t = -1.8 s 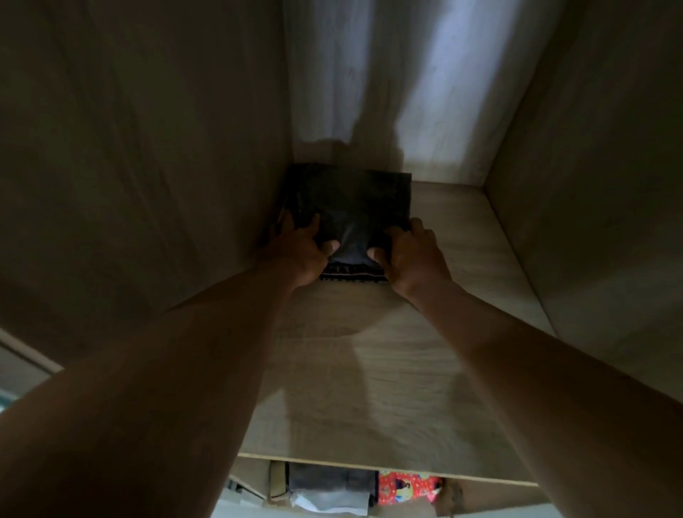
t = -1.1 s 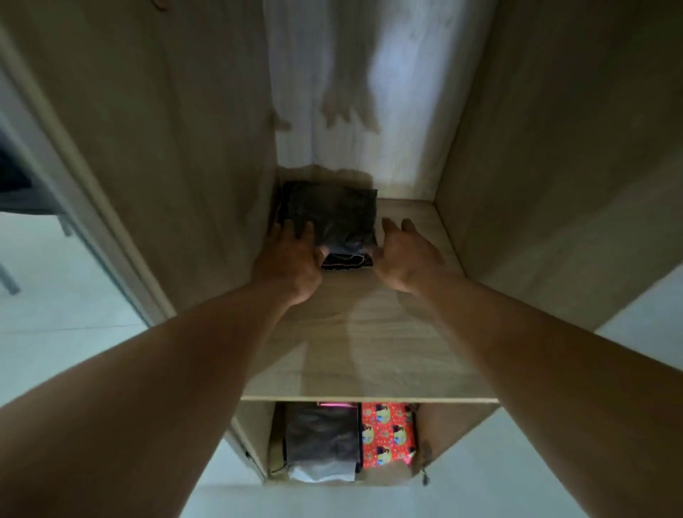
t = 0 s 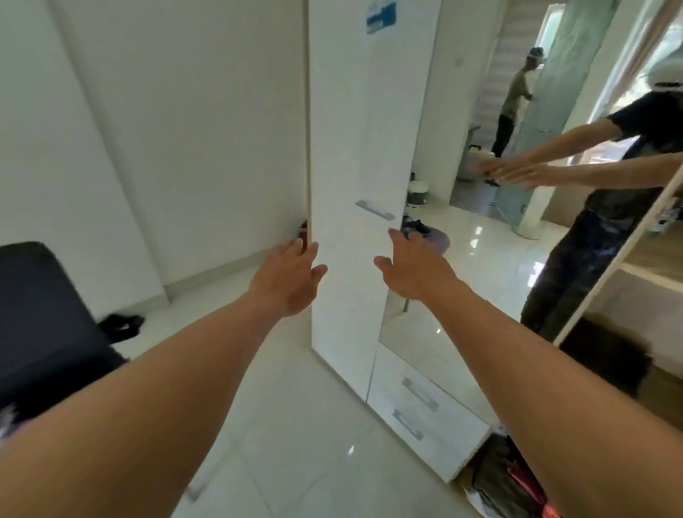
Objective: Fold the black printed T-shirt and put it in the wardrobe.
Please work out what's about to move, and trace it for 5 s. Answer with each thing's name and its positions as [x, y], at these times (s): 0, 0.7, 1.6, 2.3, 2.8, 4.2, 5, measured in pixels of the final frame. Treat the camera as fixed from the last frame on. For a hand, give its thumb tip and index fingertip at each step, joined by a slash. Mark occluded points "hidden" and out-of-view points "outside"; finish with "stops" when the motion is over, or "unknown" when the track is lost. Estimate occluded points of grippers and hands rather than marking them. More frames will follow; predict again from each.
black T-shirt with cat print: hidden [44, 419] [44, 419] [6, 418] outside outside outside
left hand: [320, 264]/[312, 247] outside outside [4, 413]/outside outside outside outside
right hand: [378, 255]/[391, 230] [20, 338]/[39, 309] [20, 418]/[23, 396] [1, 390]/outside outside outside outside

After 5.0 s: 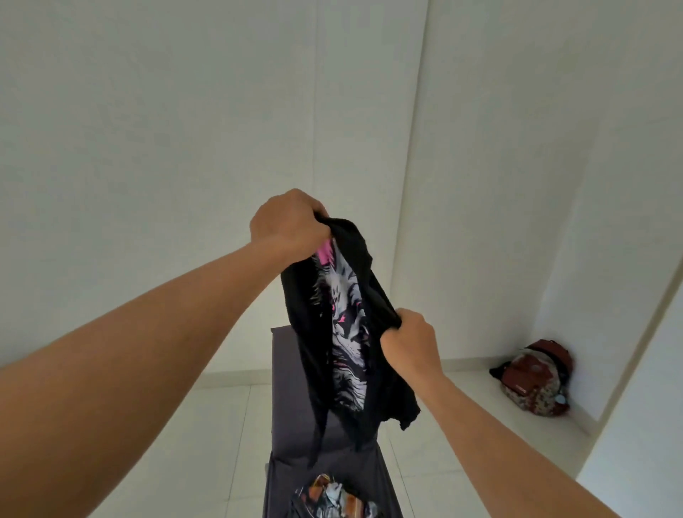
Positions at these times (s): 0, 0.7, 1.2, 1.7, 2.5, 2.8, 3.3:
black T-shirt with cat print: [345, 326] [316, 428] [348, 452] [373, 499] outside outside outside
left hand: [321, 231]/[331, 226] [281, 304]/[271, 295] [285, 356]/[266, 367] [264, 406]/[258, 421] [259, 443]/[257, 449] [274, 447]/[275, 453] [280, 462]/[275, 464]
right hand: [397, 335]/[386, 335] [393, 355]/[409, 348] [433, 349]/[451, 376] [452, 392]/[484, 419] [436, 424]/[480, 448] [389, 430]/[418, 443] [362, 443]/[374, 440]

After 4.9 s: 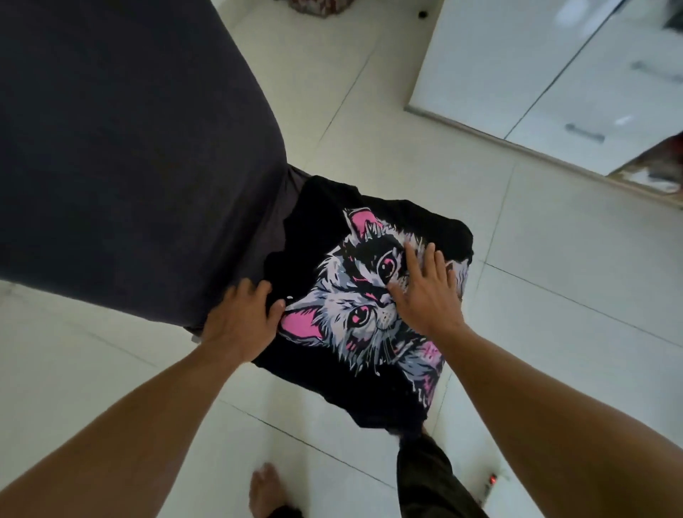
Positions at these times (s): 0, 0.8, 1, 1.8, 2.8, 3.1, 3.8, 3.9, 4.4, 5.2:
black T-shirt with cat print: [357, 304] [363, 308] [350, 310] [353, 329] [353, 332] [367, 307] [365, 286] stops
left hand: [283, 299]/[267, 292] [262, 346]/[249, 312] [256, 346]/[230, 338] [249, 354]/[238, 354] [246, 308]/[256, 286] [268, 259]/[277, 238] [274, 243]/[272, 226] [266, 240]/[271, 218] [288, 242]/[295, 237] [325, 185]/[304, 188]
right hand: [390, 278]/[413, 240] [360, 422]/[398, 379] [370, 419]/[402, 379] [429, 458]/[437, 423] [481, 423]/[474, 406] [477, 368]/[473, 361] [452, 314]/[452, 309] [459, 306]/[456, 306] [455, 322]/[460, 298] [470, 237]/[454, 214]

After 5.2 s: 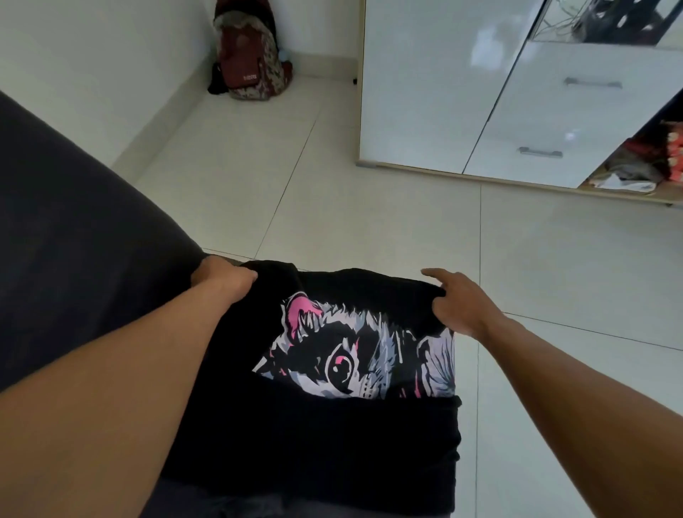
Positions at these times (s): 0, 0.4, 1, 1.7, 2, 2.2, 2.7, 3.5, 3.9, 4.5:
black T-shirt with cat print: [326, 390] [321, 384] [312, 383] [306, 407] [302, 414] [307, 411] [317, 413] [323, 417] [326, 423] [333, 401]
left hand: [255, 272]/[232, 279] [233, 242]/[235, 242] [211, 242]/[233, 226] [210, 260]/[205, 270] [178, 319]/[196, 297] [164, 337]/[178, 334] [238, 347]/[244, 344] [229, 399]/[188, 370] [233, 457]/[207, 433] [179, 452]/[155, 472]
right hand: [444, 302]/[420, 275] [454, 293]/[445, 293] [463, 310]/[477, 319] [485, 410]/[487, 419] [474, 433]/[465, 429] [470, 450]/[463, 444] [407, 398]/[416, 369] [384, 391]/[361, 348] [309, 344]/[282, 338] [270, 309]/[286, 303]

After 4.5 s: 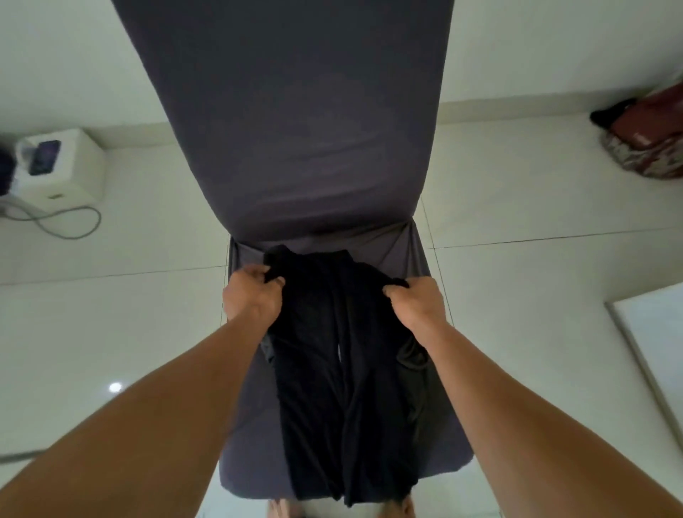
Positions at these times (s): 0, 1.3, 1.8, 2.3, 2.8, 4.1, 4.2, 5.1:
black T-shirt with cat print: [341, 368] [345, 389] [343, 430] [346, 509] [336, 429] [333, 341] stops
left hand: [281, 278]/[268, 270] [318, 507]/[310, 502] outside outside [274, 467]/[294, 443] [287, 261]/[267, 275] [303, 267]/[268, 271] [331, 269]/[330, 273]
right hand: [389, 290]/[399, 301] [398, 507]/[415, 485] outside outside [409, 452]/[385, 396] [343, 266]/[383, 270] [337, 263]/[373, 272] [359, 271]/[362, 264]

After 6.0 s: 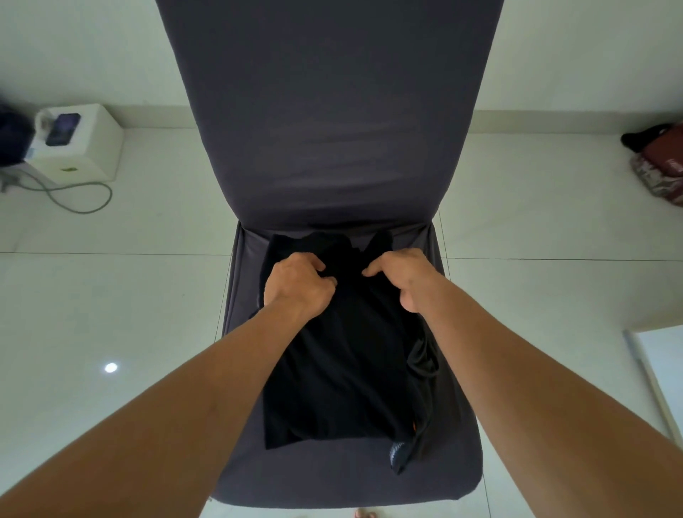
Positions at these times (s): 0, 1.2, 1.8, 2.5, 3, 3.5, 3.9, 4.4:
black T-shirt with cat print: [344, 342] [338, 340] [337, 336] [338, 353] [337, 350] [315, 331] [275, 211] hidden
left hand: [331, 276]/[323, 262] [293, 271]/[275, 269] [297, 268]/[281, 248] [367, 250]/[344, 262] [323, 249]/[322, 249] [283, 247]/[301, 238] [207, 125]/[198, 125] unknown
right hand: [361, 276]/[374, 266] [374, 273]/[375, 267] [358, 272]/[355, 268] [368, 262]/[345, 263] [352, 291]/[337, 289] [351, 290]/[345, 280] [332, 185]/[341, 130] unknown

